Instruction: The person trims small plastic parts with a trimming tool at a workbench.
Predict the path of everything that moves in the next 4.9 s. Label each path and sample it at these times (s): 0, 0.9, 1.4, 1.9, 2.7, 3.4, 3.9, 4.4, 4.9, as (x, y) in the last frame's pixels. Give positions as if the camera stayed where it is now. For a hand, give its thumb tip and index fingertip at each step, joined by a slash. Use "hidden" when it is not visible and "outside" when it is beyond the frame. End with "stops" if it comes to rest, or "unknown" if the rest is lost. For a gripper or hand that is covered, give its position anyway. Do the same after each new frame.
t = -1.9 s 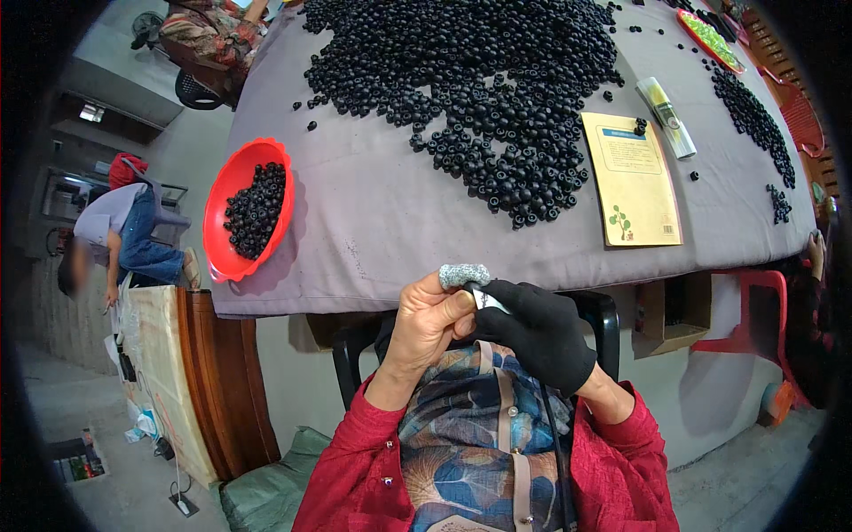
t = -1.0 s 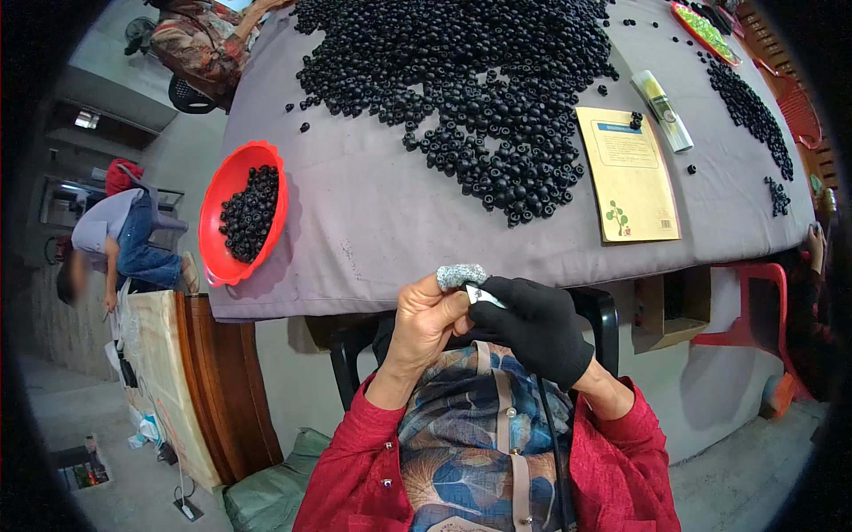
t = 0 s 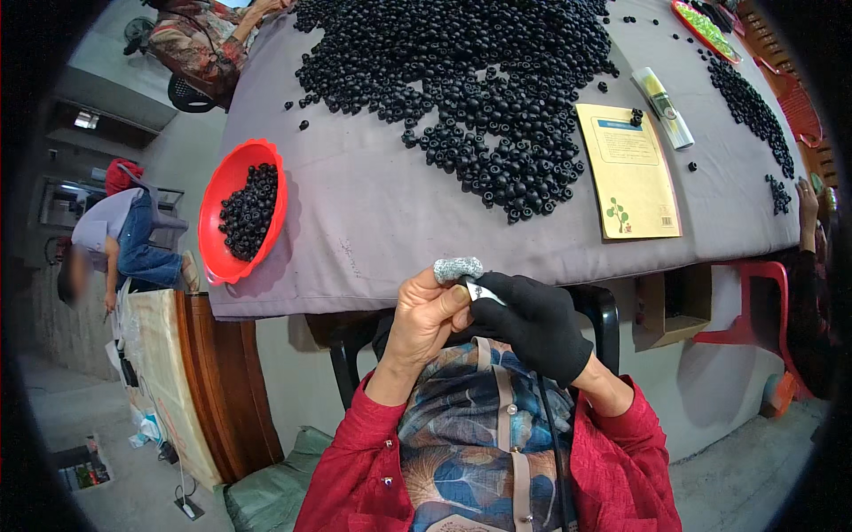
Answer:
small metal trimming blade: (482, 293) (473, 283) (487, 278) (487, 277) (510, 278) (482, 301) stops
left hand: (465, 286)/(474, 268) (241, 227)/(237, 229) (429, 172)/(422, 164) (436, 163)/(429, 153) (485, 298)/(493, 288) (458, 287)/(470, 269) stops
right hand: (484, 310)/(479, 279) (476, 312)/(471, 282) (492, 294)/(492, 276) (490, 295)/(488, 273) (494, 287)/(494, 264) (482, 318)/(477, 282) stops

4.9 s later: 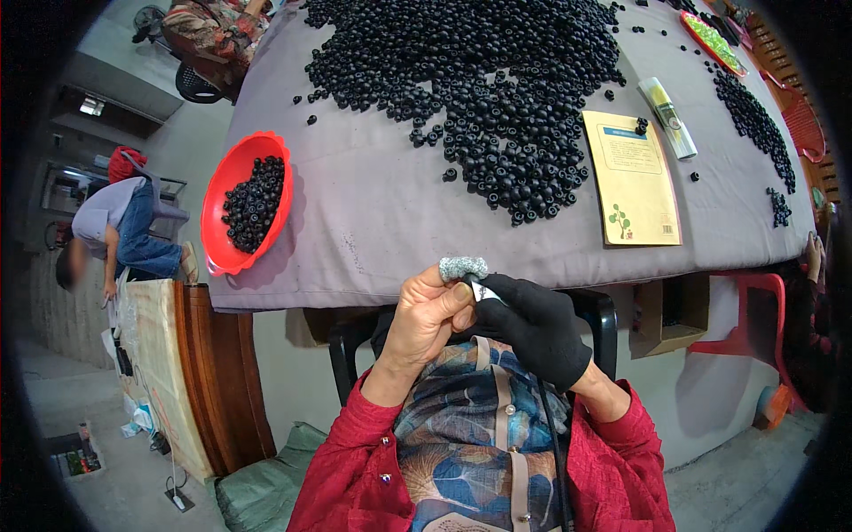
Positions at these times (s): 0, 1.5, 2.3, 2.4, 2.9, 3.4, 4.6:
small metal trimming blade: (485, 293) (484, 292) (485, 281) (482, 287) (491, 282) (496, 279) (488, 279)
small round black plastic part: (470, 279) (471, 270) (470, 275) (470, 273) (475, 273) (375, 246) hidden
left hand: (465, 285)/(479, 269) (465, 276)/(477, 260) (469, 281)/(480, 264) (465, 278)/(476, 262) (470, 279)/(479, 262) (378, 257)/(379, 235) (450, 173)/(446, 165)
right hand: (486, 311)/(485, 283) (488, 308)/(484, 281) (490, 299)/(484, 276) (488, 304)/(484, 280) (494, 301)/(488, 278) stops

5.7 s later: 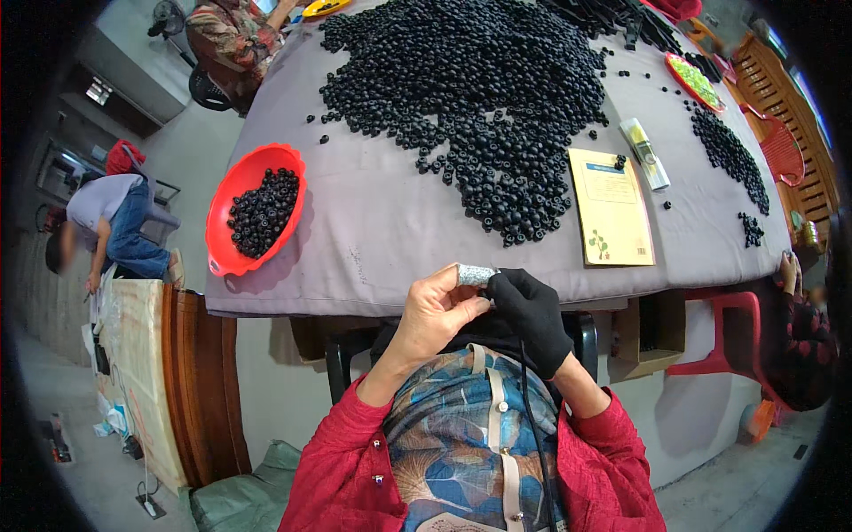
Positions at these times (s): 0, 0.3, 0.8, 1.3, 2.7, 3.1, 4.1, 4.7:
small metal trimming blade: (495, 273) (498, 280) (503, 293) (483, 312) (477, 306) stops
small round black plastic part: (483, 293) (479, 307) (480, 298) (462, 293) stops
left hand: (487, 302)/(493, 276) (481, 318)/(483, 284) (481, 308)/(487, 296) (459, 300)/(466, 279) (465, 301)/(474, 285) (462, 301)/(474, 288) (466, 302)/(476, 289) (459, 301)/(471, 288)
right hand: (496, 285)/(491, 280) (487, 300)/(478, 302) (486, 304)/(483, 291) (482, 329)/(476, 302) stops

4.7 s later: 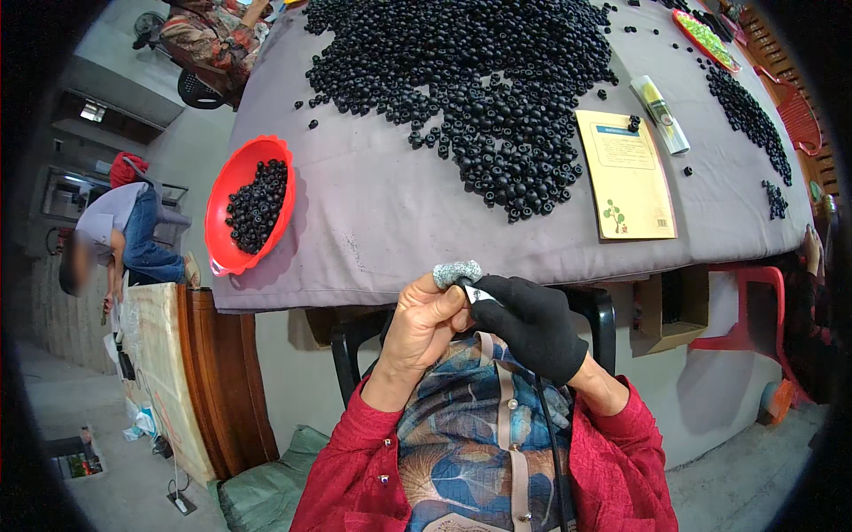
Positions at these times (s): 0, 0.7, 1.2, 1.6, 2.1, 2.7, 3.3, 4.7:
small metal trimming blade: (478, 294) (479, 286) (505, 272) (514, 275) (509, 270) (521, 265) (524, 266) (480, 297)
small round black plastic part: hidden hidden hidden hidden hidden (491, 198) (485, 244) (463, 280)
left hand: (456, 288)/(469, 273) (457, 287)/(469, 276) (477, 290)/(487, 285) (414, 256)/(425, 251) (311, 200)/(317, 196) (502, 205)/(483, 192) (478, 248)/(492, 242) (460, 287)/(472, 266)
right hand: (482, 312)/(477, 284) (486, 306)/(477, 283) (483, 285)/(480, 263) (494, 284)/(492, 264) (490, 278)/(489, 259) (502, 268)/(498, 253) (502, 274)/(501, 252) (481, 316)/(479, 278)

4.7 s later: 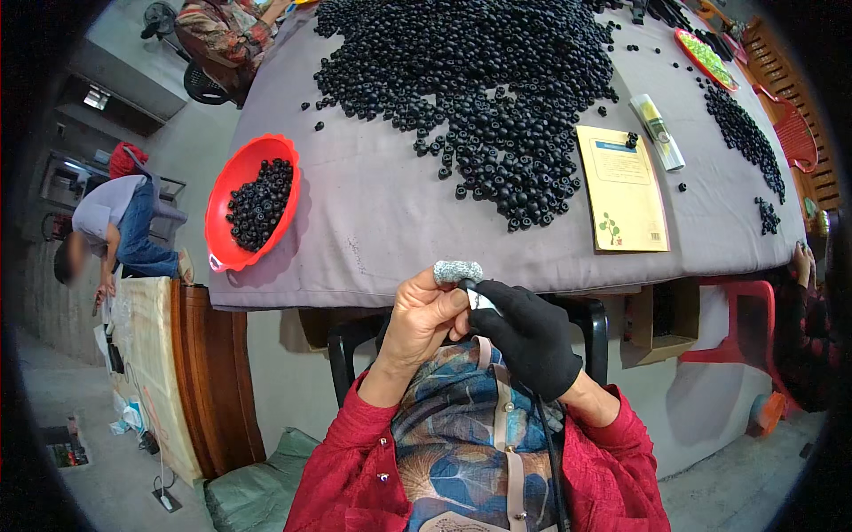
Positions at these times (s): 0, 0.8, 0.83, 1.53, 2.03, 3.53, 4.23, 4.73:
small metal trimming blade: (481, 302) (479, 298) (479, 297) (477, 293) (478, 293) (522, 271) (533, 273) (535, 268)
left hand: (462, 291)/(474, 272) (463, 288)/(473, 274) (463, 288)/(473, 274) (465, 289)/(477, 273) (467, 291)/(478, 276) (281, 208)/(291, 206) (514, 241)/(501, 231) (502, 233)/(493, 228)
right hand: (481, 320)/(480, 283) (480, 319)/(480, 285) (480, 319)/(480, 285) (481, 314)/(478, 283) (481, 311)/(477, 287) (504, 281)/(499, 272) (511, 276)/(507, 263) (515, 271)/(511, 259)

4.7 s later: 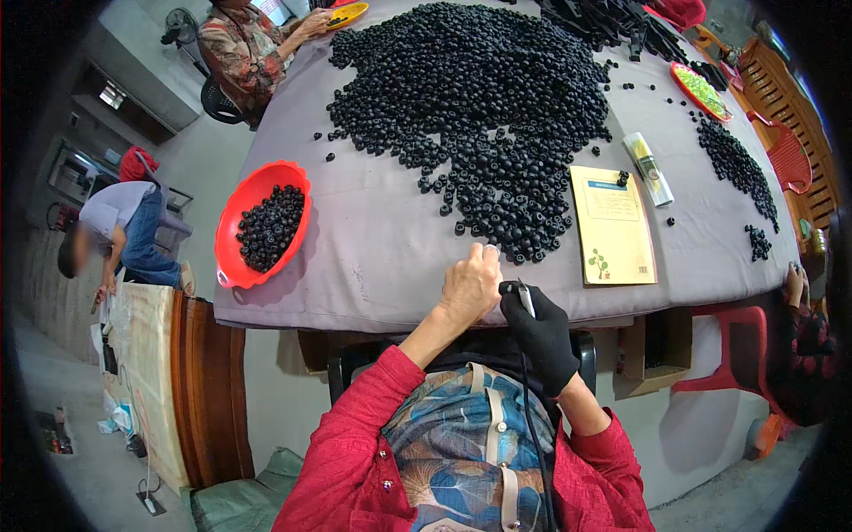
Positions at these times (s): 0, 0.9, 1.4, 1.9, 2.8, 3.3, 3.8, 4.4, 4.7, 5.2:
small metal trimming blade: (526, 301) (510, 301) (485, 323) (478, 330) (476, 321) stops
small round black plastic part: hidden (483, 312) (467, 306) (462, 309) stops
left hand: (498, 268)/(489, 263) (484, 312)/(497, 308) (458, 307)/(474, 296) (463, 314)/(473, 296) (466, 314)/(473, 297) (465, 314)/(473, 301) (465, 316)/(475, 301) (464, 310)/(473, 295) (459, 313)/(470, 297) (461, 318)/(470, 300)
right hand: (507, 303)/(505, 292) (495, 310)/(485, 300) (480, 339)/(480, 309) (474, 347)/(477, 310) (479, 340)/(479, 312) (479, 338)/(477, 312) (477, 336)/(473, 316) (480, 334)/(476, 311) (476, 339)/(474, 314) (476, 339)/(472, 317)

